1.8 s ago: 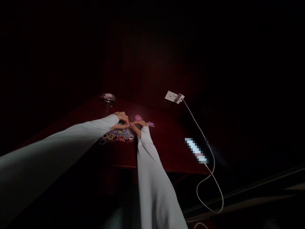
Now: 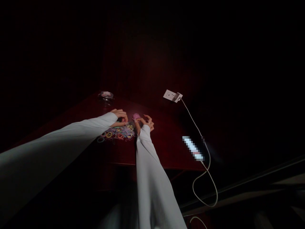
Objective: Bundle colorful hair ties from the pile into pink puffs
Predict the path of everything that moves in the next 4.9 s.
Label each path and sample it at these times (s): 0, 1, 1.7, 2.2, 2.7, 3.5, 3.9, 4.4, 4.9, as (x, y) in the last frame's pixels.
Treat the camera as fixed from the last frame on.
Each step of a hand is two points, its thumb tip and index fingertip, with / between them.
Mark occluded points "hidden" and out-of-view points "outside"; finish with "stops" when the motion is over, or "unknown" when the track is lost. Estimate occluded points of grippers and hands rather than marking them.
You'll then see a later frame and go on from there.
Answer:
left hand: (127, 123)/(126, 124) (128, 122)/(126, 125) (126, 109)/(126, 116) (128, 117)/(126, 121) (129, 123)/(126, 125) (126, 122)/(123, 124) (118, 133)/(123, 124) (121, 127)/(122, 126) (123, 121)/(123, 122)
right hand: (136, 118)/(135, 121) (153, 120)/(152, 122) (128, 124)/(130, 121) (127, 121)/(127, 125) (129, 119)/(128, 123) (130, 122)/(130, 123) (128, 129)/(130, 120) (125, 130)/(125, 127) (129, 122)/(129, 123)

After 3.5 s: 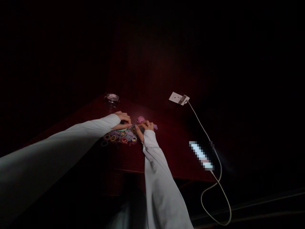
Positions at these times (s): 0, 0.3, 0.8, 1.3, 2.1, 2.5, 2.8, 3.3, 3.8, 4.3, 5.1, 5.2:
left hand: (131, 125)/(127, 128) (123, 136)/(127, 128) (125, 131)/(126, 130) (128, 124)/(128, 125) (127, 123)/(127, 125) (128, 124)/(126, 126) (127, 124)/(126, 125) (127, 124)/(125, 126) (128, 129)/(131, 128) stops
right hand: (135, 125)/(134, 127) (132, 132)/(135, 123) (129, 134)/(129, 130) (134, 125)/(133, 127) (135, 124)/(133, 123) (135, 125)/(133, 122) (134, 126)/(132, 124) (137, 124)/(134, 125) (134, 127)/(131, 127) (135, 127)/(131, 128) (130, 130)/(130, 131) (130, 130)/(130, 131)

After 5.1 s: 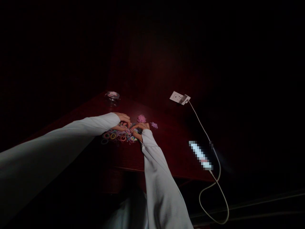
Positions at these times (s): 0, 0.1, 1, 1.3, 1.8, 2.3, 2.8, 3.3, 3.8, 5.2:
small purple hair tie: hidden hidden (132, 127) (132, 126) (134, 125) (133, 126) (132, 126) (133, 126) (152, 123) hidden
left hand: (128, 129)/(127, 129) (128, 128)/(127, 129) (130, 126)/(128, 129) (129, 126)/(126, 128) (128, 126)/(124, 129) (130, 125)/(129, 128) (130, 125)/(129, 128) (130, 125)/(128, 128) (127, 122)/(124, 124) (128, 124)/(126, 126)
right hand: (130, 129)/(130, 129) (131, 128)/(130, 129) (133, 127)/(131, 127) (133, 127)/(132, 128) (136, 126)/(134, 126) (134, 127)/(132, 127) (134, 127)/(132, 127) (133, 127)/(132, 127) (152, 123)/(151, 123) (133, 129)/(133, 128)

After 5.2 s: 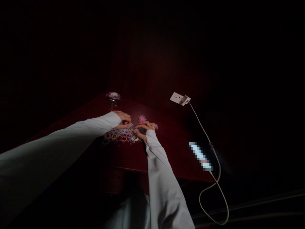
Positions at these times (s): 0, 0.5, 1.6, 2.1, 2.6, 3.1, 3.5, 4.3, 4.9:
small purple hair tie: hidden hidden (134, 130) (136, 128) (135, 128) (140, 124) (139, 124) (156, 123) hidden
left hand: (129, 124)/(127, 126) (129, 125)/(128, 127) (131, 127)/(130, 128) (132, 125)/(132, 128) (133, 128)/(136, 127) (134, 129)/(134, 128) (135, 130)/(134, 128) unknown
right hand: (133, 129)/(134, 128) (133, 130)/(133, 132) (133, 129)/(133, 131) (135, 126)/(134, 129) (134, 125)/(134, 129) (138, 121)/(137, 126) (138, 121)/(138, 127) (158, 119)/(157, 124) (137, 122)/(135, 122)

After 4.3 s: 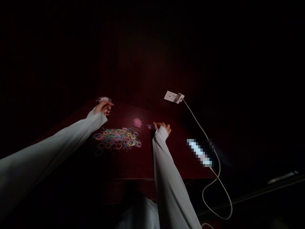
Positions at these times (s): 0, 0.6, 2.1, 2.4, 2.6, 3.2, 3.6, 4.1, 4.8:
small purple hair tie: hidden hidden (133, 125) (133, 126) (132, 127) (132, 127) (132, 127) (151, 126) hidden
right hand: (153, 121)/(154, 126) (132, 126)/(130, 126) (132, 123)/(132, 127) (131, 123)/(131, 126) (131, 124)/(131, 127) (132, 124)/(132, 128) (133, 123)/(134, 127) (155, 122)/(153, 126) (141, 124)/(139, 128)

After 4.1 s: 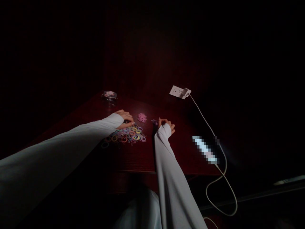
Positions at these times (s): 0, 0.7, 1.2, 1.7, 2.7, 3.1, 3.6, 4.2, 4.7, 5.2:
small purple hair tie: hidden hidden hidden hidden hidden (136, 121) (136, 123) (159, 120) (159, 120) hidden
left hand: (134, 123)/(131, 126) (134, 123)/(131, 126) (134, 115)/(133, 121) (134, 114)/(131, 121) (135, 117)/(129, 122) (136, 120)/(130, 123) stops
right hand: (160, 118)/(158, 122) (146, 119)/(144, 123) (131, 126)/(131, 129) (124, 133)/(127, 133) unknown

